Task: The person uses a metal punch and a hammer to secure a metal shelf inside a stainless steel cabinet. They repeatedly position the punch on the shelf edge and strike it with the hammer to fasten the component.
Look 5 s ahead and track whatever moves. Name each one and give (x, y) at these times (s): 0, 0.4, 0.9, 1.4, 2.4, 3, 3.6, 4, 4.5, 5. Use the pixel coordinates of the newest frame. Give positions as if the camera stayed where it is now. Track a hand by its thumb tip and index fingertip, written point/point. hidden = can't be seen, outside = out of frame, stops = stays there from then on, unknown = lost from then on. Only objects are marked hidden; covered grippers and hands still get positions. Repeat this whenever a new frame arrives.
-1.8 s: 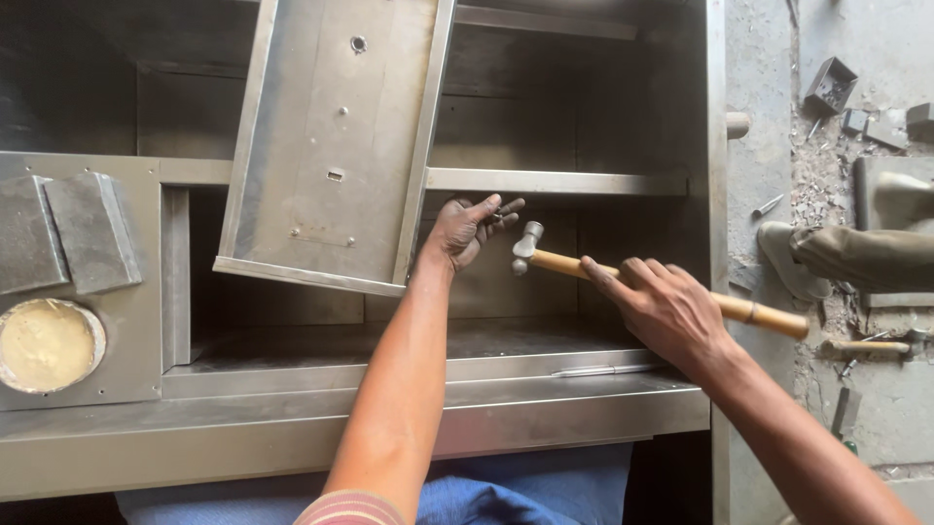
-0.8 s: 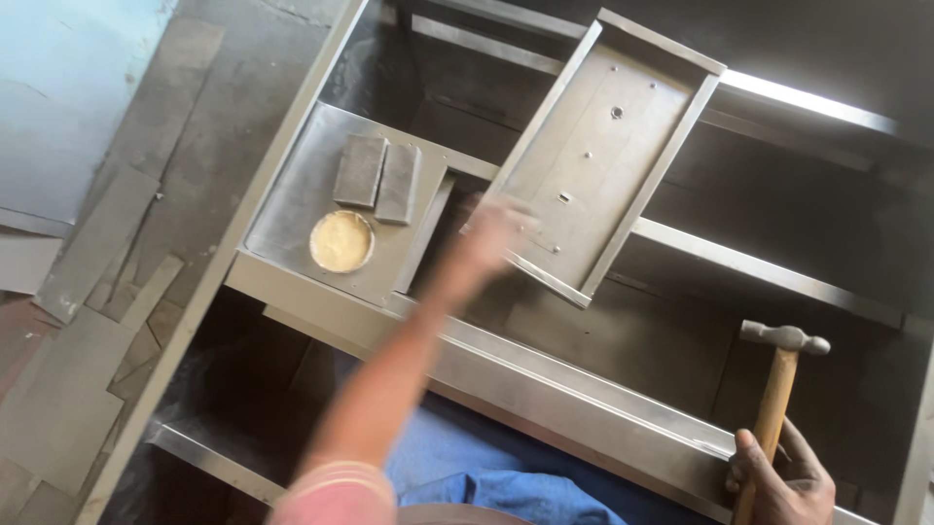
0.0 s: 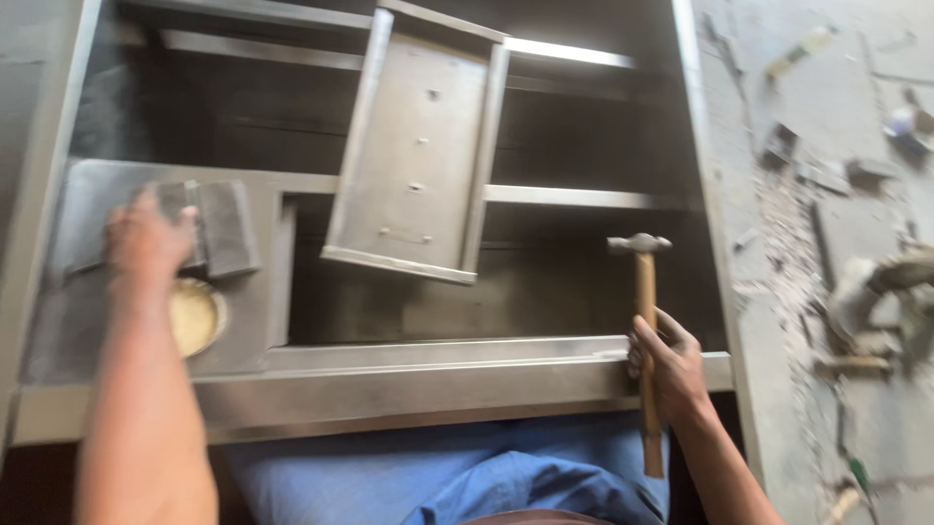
ball-peen hammer with wooden handle: (648, 350) (682, 280) (689, 273) (668, 269) stops
thin steel punch: (623, 352) (623, 352) (623, 352) (633, 349) (538, 259) (558, 252) (525, 270) (549, 252) (524, 276) (540, 270)
left hand: (193, 215)/(151, 189) (206, 219)/(165, 192) (451, 257)/(430, 218) (539, 225)/(529, 232) (514, 213)/(517, 232) (516, 216)/(519, 227) (520, 224)/(521, 243) (515, 225)/(515, 240) (523, 229)/(519, 254) (523, 229)/(521, 254)
right hand: (636, 321)/(631, 311) (656, 277)/(660, 244) (649, 283)/(645, 261) (632, 356)/(615, 345) (535, 246)/(524, 256) (547, 246)/(549, 247) (533, 240)/(518, 253) (537, 242)/(539, 248) (531, 252)/(520, 270) (540, 239)/(537, 253)

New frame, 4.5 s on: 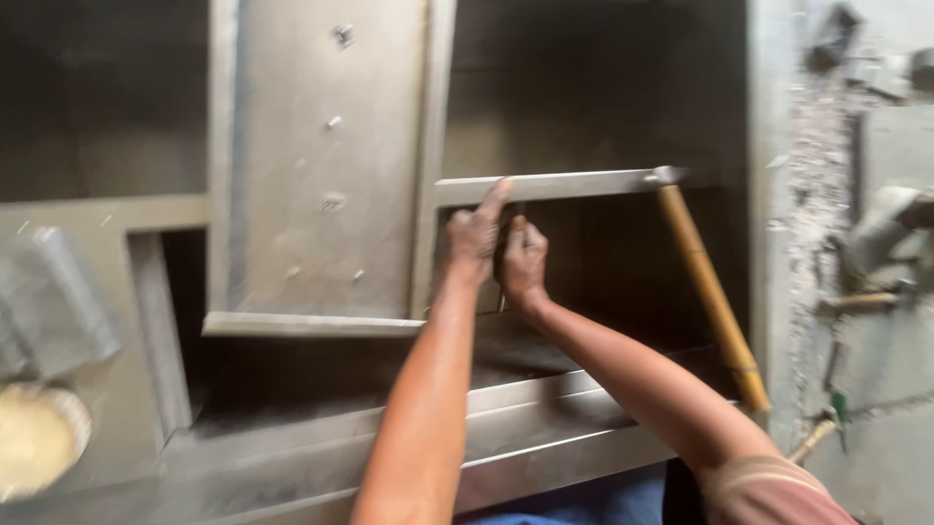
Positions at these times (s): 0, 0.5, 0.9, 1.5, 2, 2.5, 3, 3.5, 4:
thin steel punch: (509, 262) (532, 275) (541, 252) (524, 287) (516, 252) (518, 255) (521, 258) (612, 361) (599, 382)
left hand: (507, 189)/(502, 216) (507, 194)/(504, 219) (503, 198)/(499, 209) (496, 202)/(495, 218) (498, 202)/(495, 227) (497, 186)/(496, 205) (467, 208)/(453, 195) outside (89, 308)/(86, 282)
right hand: (519, 220)/(505, 243) (532, 213)/(528, 240) (527, 223)/(531, 251) (516, 216)/(520, 247) (511, 225)/(510, 255) (515, 202)/(510, 238) (510, 192)/(508, 227) (566, 348)/(581, 346) (558, 371)/(578, 377)

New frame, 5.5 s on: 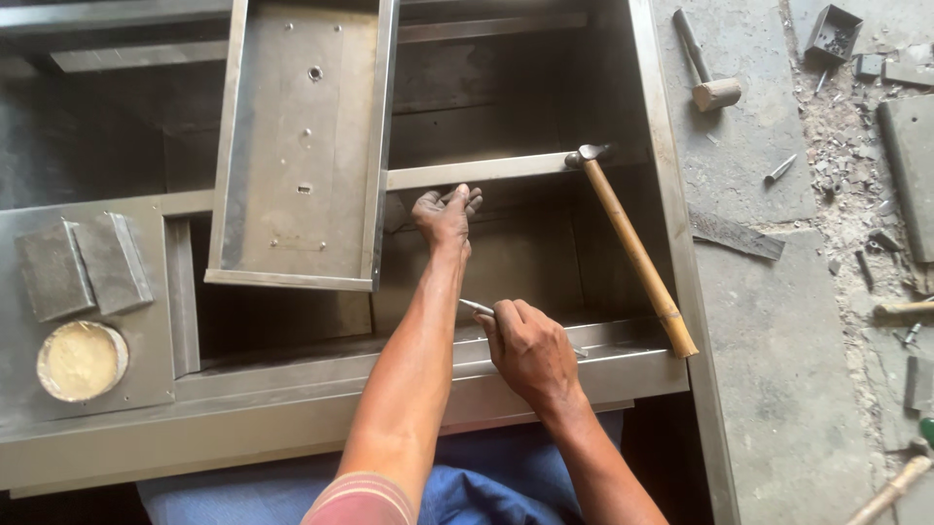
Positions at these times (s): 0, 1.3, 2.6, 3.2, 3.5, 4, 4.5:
ball-peen hammer with wooden handle: (638, 251) (634, 251) (589, 224) (590, 204) (588, 204) (586, 218) (591, 224)
thin steel punch: (522, 327) (534, 346) stops
left hand: (462, 186)/(455, 190) (480, 198)/(478, 190) (476, 200)/(479, 194) (485, 207)/(485, 203) (484, 208)/(484, 207) (481, 206)/(483, 201) (480, 204)/(482, 198)
right hand: (482, 317)/(502, 324) (611, 225)/(614, 189) (550, 250)/(517, 230) (551, 236)/(514, 225) (550, 247)/(516, 234) (548, 248)/(512, 234) (553, 253)/(517, 235)

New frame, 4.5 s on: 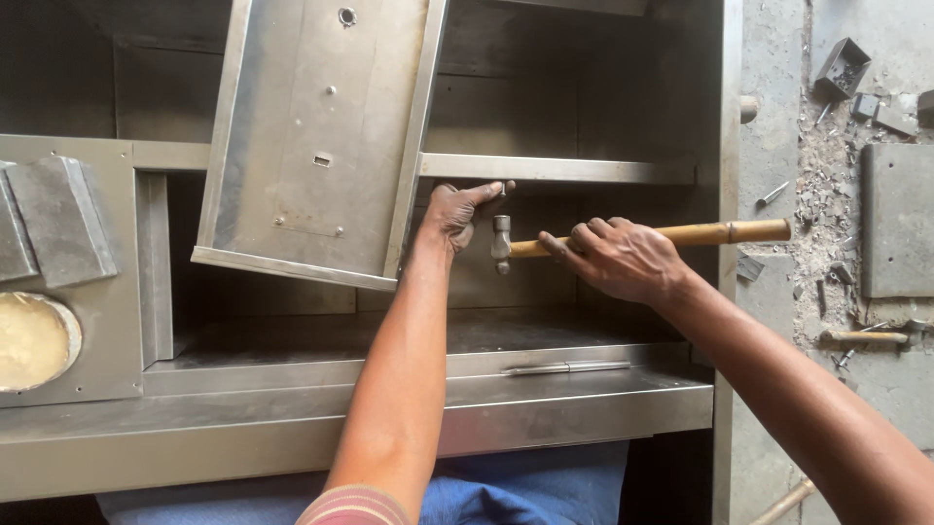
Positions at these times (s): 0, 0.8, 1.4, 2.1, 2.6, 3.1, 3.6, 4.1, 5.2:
ball-peen hammer with wooden handle: (642, 239) (646, 245) (635, 225) (653, 261) (639, 318) (659, 330) (676, 329) (633, 350) (680, 347)
left hand: (497, 185)/(498, 177) (480, 161)/(497, 169) (482, 165)/(494, 174) (481, 162)/(492, 167) (508, 183)/(494, 178) (281, 299)/(263, 274) (463, 301)/(467, 298) (409, 254)/(394, 247) (518, 192)/(521, 192)
right hand: (578, 255)/(543, 231) (578, 262)/(553, 232) (573, 238)/(540, 220) (578, 270)/(563, 238) (601, 304)/(603, 279) (604, 292)/(622, 278) (625, 282)/(643, 276) (603, 340)/(622, 323) (633, 297)/(649, 293)

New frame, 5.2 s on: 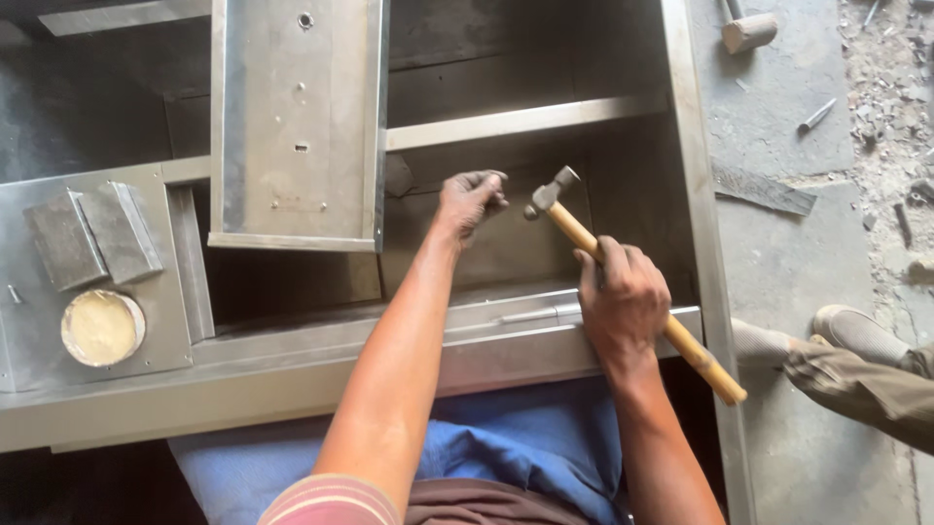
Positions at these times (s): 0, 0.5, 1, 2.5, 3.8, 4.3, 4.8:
ball-peen hammer with wooden handle: (639, 295) (636, 294) (582, 351) (622, 247) (624, 179) (618, 159) (613, 149)
small metal nail: (499, 175) hidden hidden hidden (487, 149) stops
left hand: (493, 175)/(498, 175) (479, 237)/(480, 232) (521, 254)/(518, 248) (485, 141)/(481, 147) (476, 144)/(482, 146) (468, 127)/(489, 146) (465, 127)/(487, 143)
right hand: (583, 250)/(600, 244) (575, 260)/(592, 244) (582, 349)/(598, 332) (548, 238)/(557, 221) (564, 194)/(546, 168) (562, 186)/(538, 163) (558, 182)/(533, 161)

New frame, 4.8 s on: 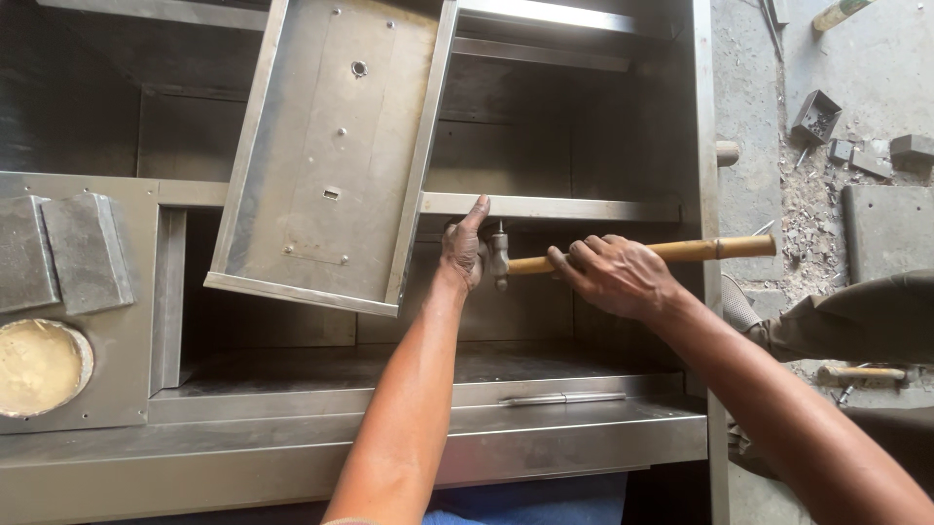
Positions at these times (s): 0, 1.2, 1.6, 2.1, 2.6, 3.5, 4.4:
ball-peen hammer with wooden handle: (633, 255) (626, 306) (515, 348) (505, 350) (562, 382) (636, 280) (632, 268)
left hand: (483, 197)/(497, 213) (483, 200)/(492, 207) (483, 202)/(490, 207) (486, 204)/(491, 206) (497, 224)/(492, 221) stops
right hand: (574, 273)/(553, 248) (560, 294)/(560, 273) (547, 282)/(527, 280) (545, 286)/(527, 283) (579, 307)/(562, 311) (577, 289)/(546, 269) (571, 281)/(537, 260)

